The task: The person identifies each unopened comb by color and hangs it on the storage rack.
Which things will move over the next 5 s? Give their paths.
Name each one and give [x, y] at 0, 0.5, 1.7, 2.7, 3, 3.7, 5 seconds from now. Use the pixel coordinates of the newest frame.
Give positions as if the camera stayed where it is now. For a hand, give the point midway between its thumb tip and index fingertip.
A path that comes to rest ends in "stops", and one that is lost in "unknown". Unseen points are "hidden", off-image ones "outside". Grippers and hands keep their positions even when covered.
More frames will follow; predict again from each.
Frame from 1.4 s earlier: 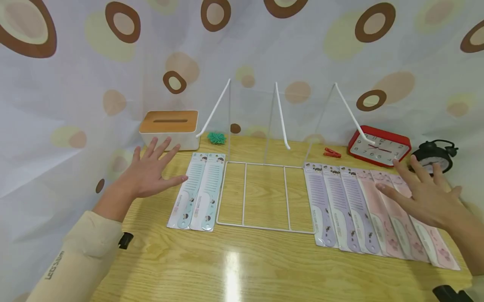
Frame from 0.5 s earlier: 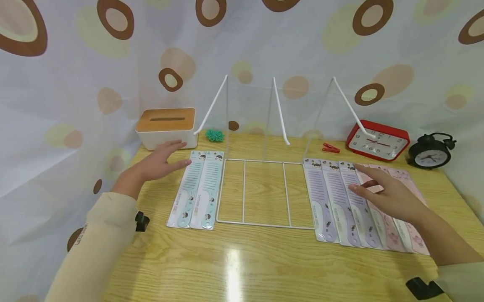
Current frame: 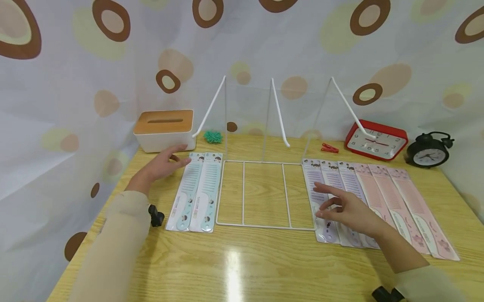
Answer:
packaged light blue comb: [186, 190] [186, 190] [187, 192] [179, 198] [174, 199] [201, 191] [217, 147]
left hand: [197, 153] [199, 159] [201, 164] [180, 155] [175, 149] [188, 143] [212, 102]
right hand: [317, 196] [313, 206] [309, 212] stops

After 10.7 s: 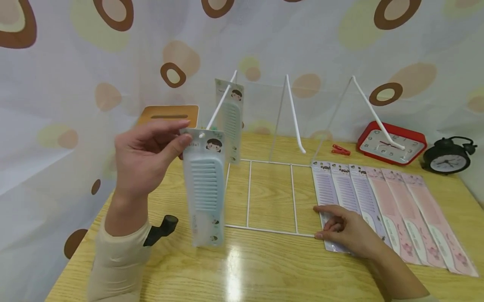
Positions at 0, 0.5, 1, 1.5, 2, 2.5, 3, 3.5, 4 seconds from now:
packaged light blue comb: [206, 190] [217, 160] [221, 149] [228, 144] [222, 142] stops
left hand: [198, 133] [213, 113] [219, 102] [219, 105] [212, 115] [212, 163] [227, 200] [233, 209] [233, 209]
right hand: [317, 218] [317, 220] [317, 219] [318, 220] [318, 220] [326, 192] [324, 173] [324, 171] [327, 164]

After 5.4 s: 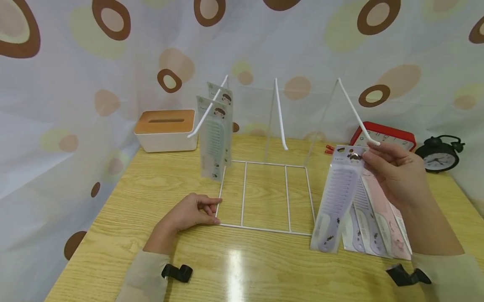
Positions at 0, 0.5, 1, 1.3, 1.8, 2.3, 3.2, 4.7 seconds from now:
packaged purple comb: [337, 197] [315, 207] [280, 199] [281, 197] [271, 155] [266, 139] [266, 129] [266, 129]
right hand: [368, 147] [351, 164] [313, 151] [307, 143] [297, 112] [293, 95] [297, 105] [338, 166]

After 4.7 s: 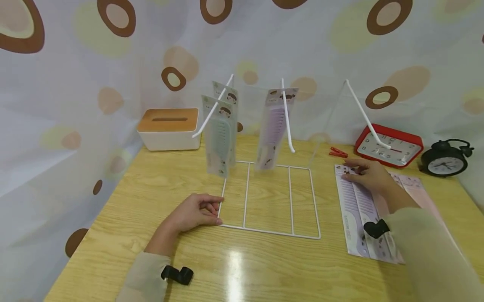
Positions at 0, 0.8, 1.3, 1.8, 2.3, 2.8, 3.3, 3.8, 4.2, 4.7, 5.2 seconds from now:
packaged purple comb: [351, 208] [347, 203] [346, 200] [358, 202] [357, 208] [317, 216] [288, 207] [283, 188] [277, 164] [270, 147] [273, 146]
right hand: [343, 168] [347, 151] [364, 149] [391, 148] [390, 164] [342, 169] [313, 149] [304, 139] [298, 119] [299, 113] [308, 120]

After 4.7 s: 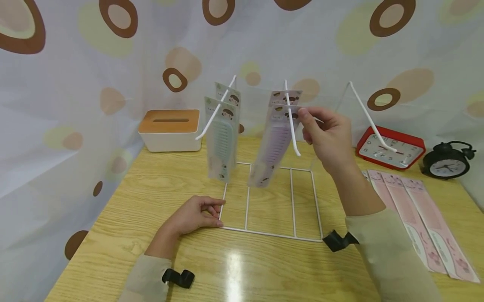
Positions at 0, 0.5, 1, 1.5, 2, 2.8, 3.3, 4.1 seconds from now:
packaged purple comb: [383, 225] [383, 225] [383, 225] [383, 225] [383, 225] [380, 218] [392, 211] [316, 207]
right hand: [301, 114] [310, 122] [333, 143] [348, 159] [352, 176] [364, 164] [385, 158] [342, 175]

